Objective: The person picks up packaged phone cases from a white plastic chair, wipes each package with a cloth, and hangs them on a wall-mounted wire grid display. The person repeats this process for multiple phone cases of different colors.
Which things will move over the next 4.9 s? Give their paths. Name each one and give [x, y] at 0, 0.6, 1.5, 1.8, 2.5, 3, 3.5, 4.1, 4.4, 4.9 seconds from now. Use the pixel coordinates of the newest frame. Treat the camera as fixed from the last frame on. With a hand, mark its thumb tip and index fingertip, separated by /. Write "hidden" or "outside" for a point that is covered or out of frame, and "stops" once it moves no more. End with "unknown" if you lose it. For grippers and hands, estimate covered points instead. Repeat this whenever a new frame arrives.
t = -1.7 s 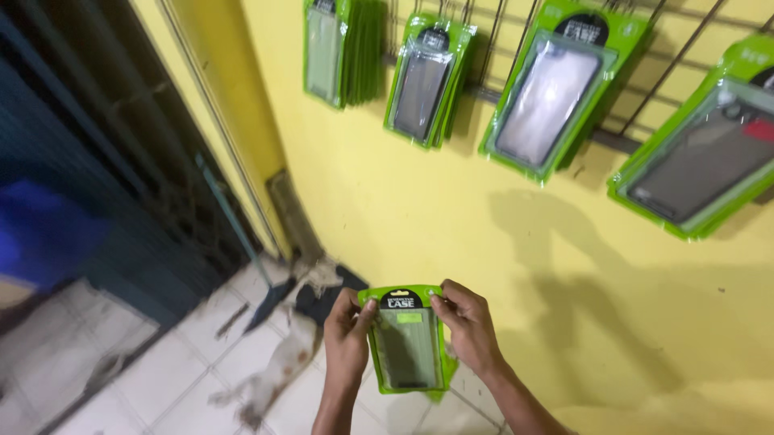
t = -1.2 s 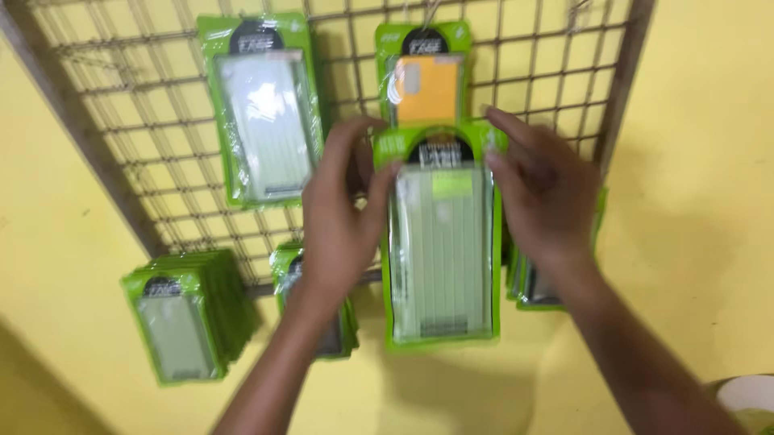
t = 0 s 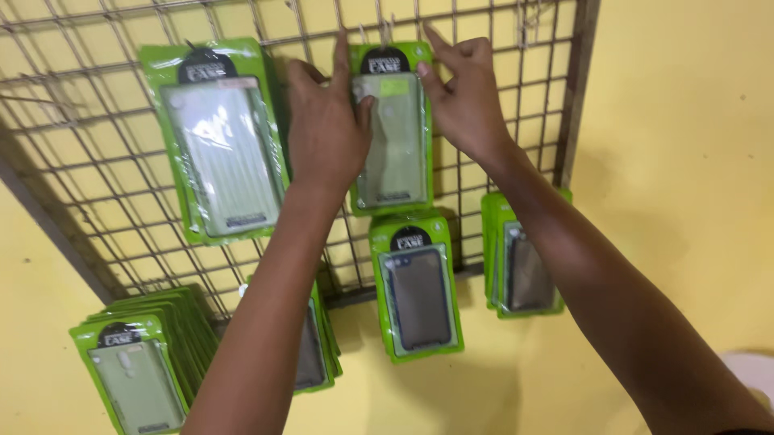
smoky translucent phone case in green package: hidden outside outside outside outside outside outside [754, 408] [765, 419] outside
dark gray cloth: hidden outside outside outside [689, 421] [751, 414] outside outside outside outside
left hand: [370, 97]/[338, 22] outside outside outside outside/[689, 425] outside outside outside [767, 409]/[773, 401] outside
right hand: [418, 62]/[423, 27] [644, 425]/[626, 420] outside outside [721, 425]/[707, 396] [766, 407]/[760, 400] outside outside outside outside

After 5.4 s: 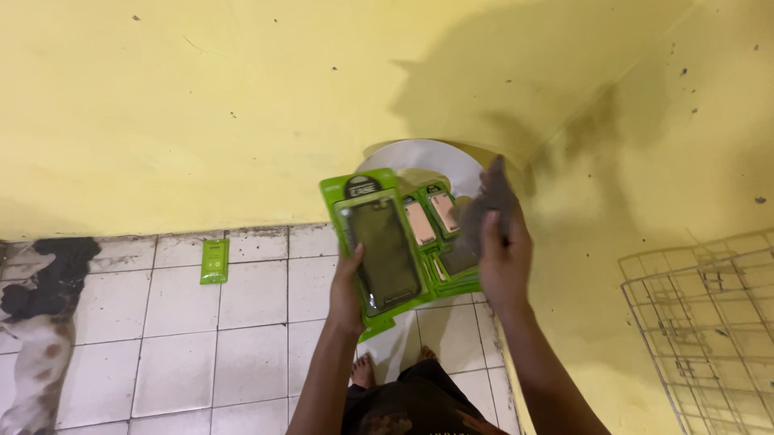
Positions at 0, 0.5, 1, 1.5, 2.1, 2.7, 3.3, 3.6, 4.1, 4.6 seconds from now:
smoky translucent phone case in green package: [377, 248] [388, 243] [378, 233] [389, 274] [383, 307] [342, 314] [170, 309] [75, 248] outside hidden
dark gray cloth: [486, 217] [398, 235] [409, 274] [450, 271] [420, 249] [424, 231] stops
left hand: [357, 250]/[360, 233] [363, 237]/[400, 224] [356, 225]/[393, 213] [370, 243]/[392, 239] [365, 259]/[374, 264] [300, 295]/[317, 289] [54, 345]/[51, 325] outside outside unknown
right hand: [489, 212]/[488, 186] [384, 266]/[380, 227] [408, 310]/[398, 276] [461, 248]/[464, 254] [424, 251]/[431, 243] [378, 249]/[379, 242] [110, 307]/[111, 306] outside outside unknown

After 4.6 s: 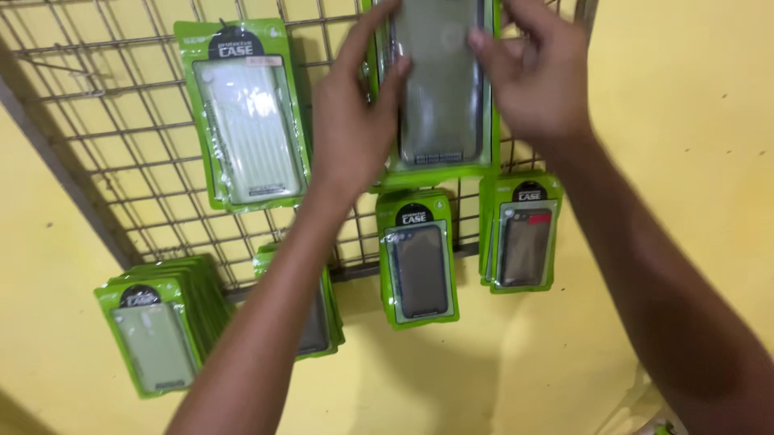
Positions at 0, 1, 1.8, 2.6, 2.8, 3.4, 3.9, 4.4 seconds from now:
smoky translucent phone case in green package: [435, 73] [409, 100] hidden hidden hidden hidden hidden hidden
left hand: [399, 77]/[379, 25] [388, 96]/[378, 56] [342, 383]/[335, 358] outside outside outside outside outside/[681, 432]
right hand: [471, 30]/outside [433, 83]/[435, 34] [426, 374]/[422, 352] outside outside outside outside outside/[767, 428]

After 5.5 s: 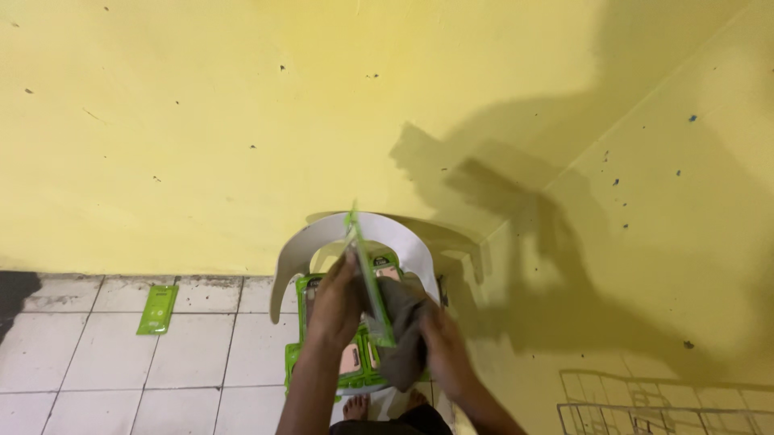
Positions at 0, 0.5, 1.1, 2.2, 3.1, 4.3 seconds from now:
black phone case in green package: [369, 278] [359, 284] [330, 289] [340, 358] [246, 415] outside
dark gray cloth: [405, 329] [376, 268] [349, 332] [373, 321] [327, 303] [327, 303]
left hand: [348, 259]/[355, 252] [355, 294]/[380, 276] [296, 284]/[327, 270] [318, 332]/[327, 336] [201, 405]/[222, 395] outside
right hand: [420, 310]/[411, 288] [361, 300]/[356, 254] [354, 351]/[340, 306] [373, 313]/[378, 300] [247, 365]/[252, 364] outside

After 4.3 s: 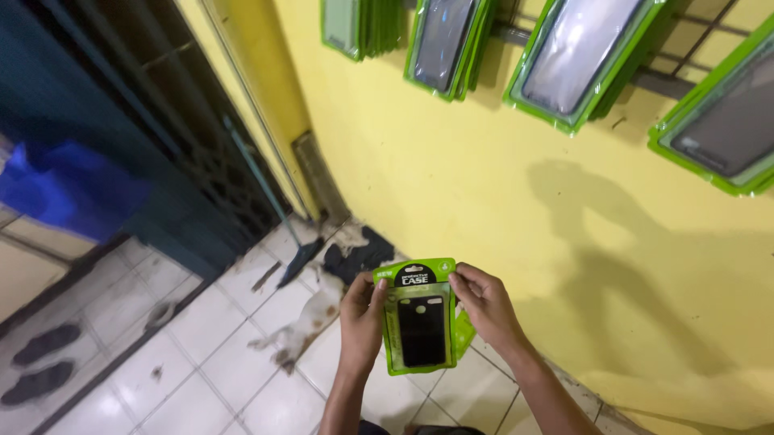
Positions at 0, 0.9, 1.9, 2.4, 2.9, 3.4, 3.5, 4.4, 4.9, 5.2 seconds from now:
black phone case in green package: [418, 320] outside hidden hidden outside hidden hidden hidden hidden hidden
left hand: [385, 281]/[392, 284] outside unknown
right hand: [449, 279]/[441, 279] outside unknown

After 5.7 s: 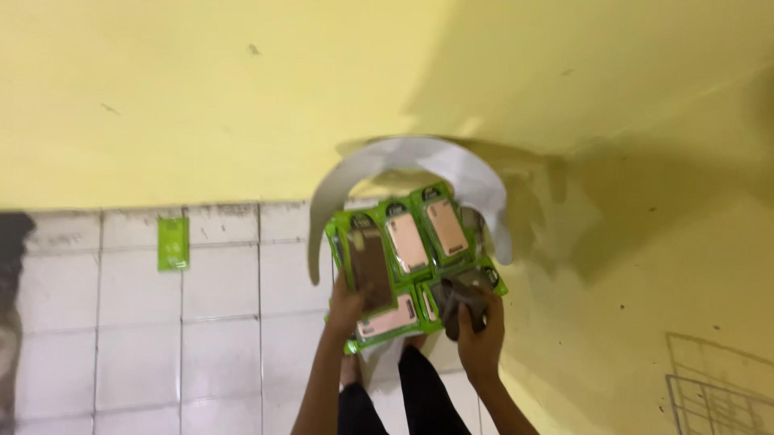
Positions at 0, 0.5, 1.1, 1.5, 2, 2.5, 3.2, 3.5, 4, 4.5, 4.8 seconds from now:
maroon phone case in green package: [369, 266] outside outside outside outside outside [362, 331] [385, 316] [354, 340] outside outside
dark gray cloth: [461, 302] outside outside [476, 416] outside outside [443, 322] [409, 267] [401, 261] [393, 278] [393, 278]
left hand: [370, 287]/[353, 258] outside/[326, 342] [342, 418]/[329, 345] outside/[291, 351] outside/[389, 408] [289, 405]/[336, 382] [348, 331]/[335, 314] [378, 328]/[361, 318] [352, 345]/[343, 332] outside/[135, 423] outside
right hand: [462, 305]/[475, 287] outside/[318, 416] outside [483, 420]/[489, 369] outside/[480, 417] outside [438, 321]/[442, 305] [410, 276]/[416, 250] [398, 286]/[404, 263] [172, 433]/[178, 399] outside

